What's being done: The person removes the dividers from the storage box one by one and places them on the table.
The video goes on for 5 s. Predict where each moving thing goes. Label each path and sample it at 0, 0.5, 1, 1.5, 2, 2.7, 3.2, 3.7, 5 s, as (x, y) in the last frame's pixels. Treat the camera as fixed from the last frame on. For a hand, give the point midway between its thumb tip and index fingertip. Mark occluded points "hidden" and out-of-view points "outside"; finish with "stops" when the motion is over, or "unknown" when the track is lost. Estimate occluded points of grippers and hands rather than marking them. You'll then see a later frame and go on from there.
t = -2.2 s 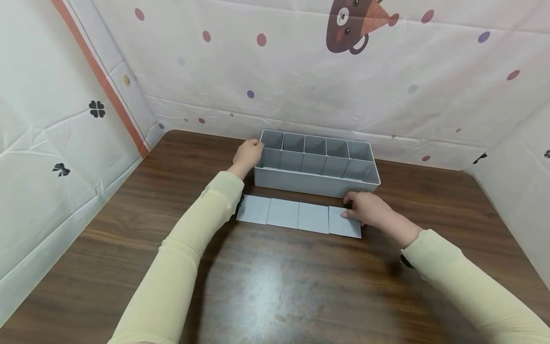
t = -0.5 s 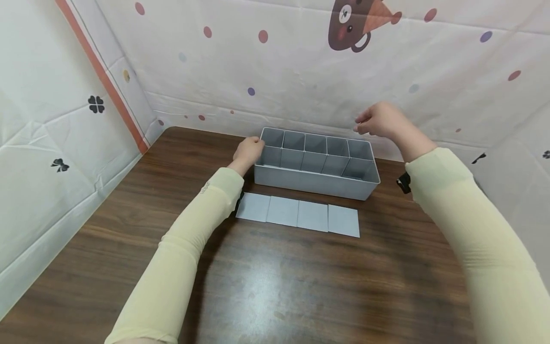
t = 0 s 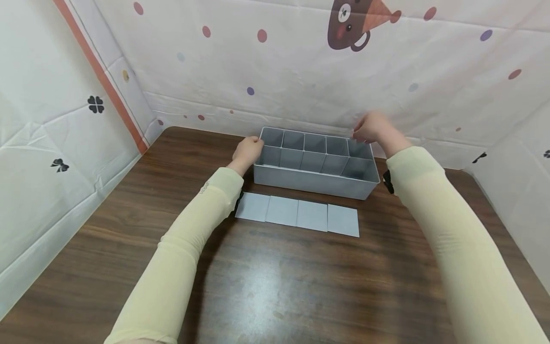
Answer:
right hand: (356, 134) (352, 147) (350, 150) (351, 150) (353, 149) (356, 146) (358, 140) (362, 139) unknown

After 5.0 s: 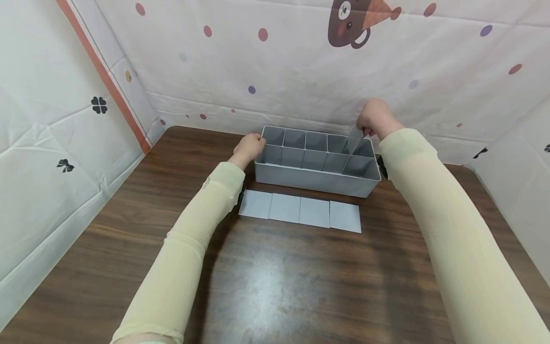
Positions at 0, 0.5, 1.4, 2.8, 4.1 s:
gray square plastic divider: hidden (359, 127) (273, 216) (250, 233) (249, 235)

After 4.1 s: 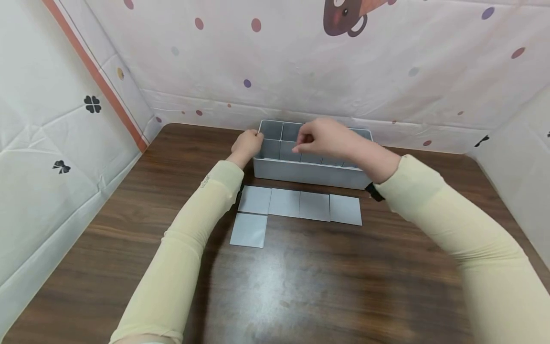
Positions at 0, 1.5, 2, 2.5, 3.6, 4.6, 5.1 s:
right hand: (300, 151) (330, 139) (331, 139) (331, 138) (332, 127) (331, 126) (334, 121)

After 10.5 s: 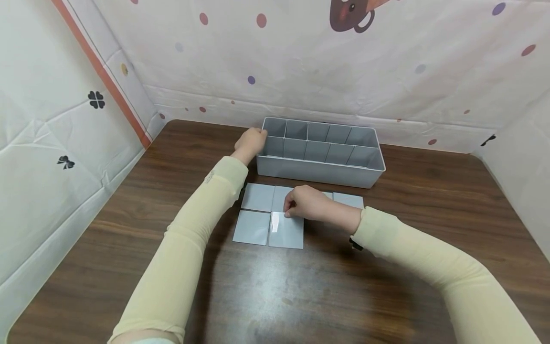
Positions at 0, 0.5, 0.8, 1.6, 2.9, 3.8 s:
right hand: (288, 217) (287, 217) (287, 215) (288, 203) (303, 119) (309, 131)

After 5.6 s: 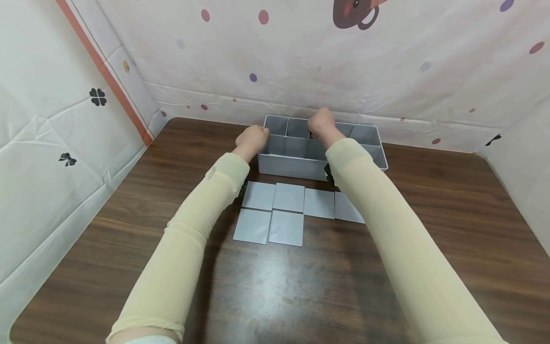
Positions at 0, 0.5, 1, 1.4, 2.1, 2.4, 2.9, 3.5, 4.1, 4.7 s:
gray square plastic divider: (309, 130) (310, 131) (309, 130) (310, 130) (311, 130) (311, 128) (311, 126) (312, 123) (312, 119) (306, 114)
right hand: (314, 128) (314, 129) (315, 128) (314, 127) (315, 122) (317, 119) (317, 115) (318, 110) (317, 107) (321, 100)

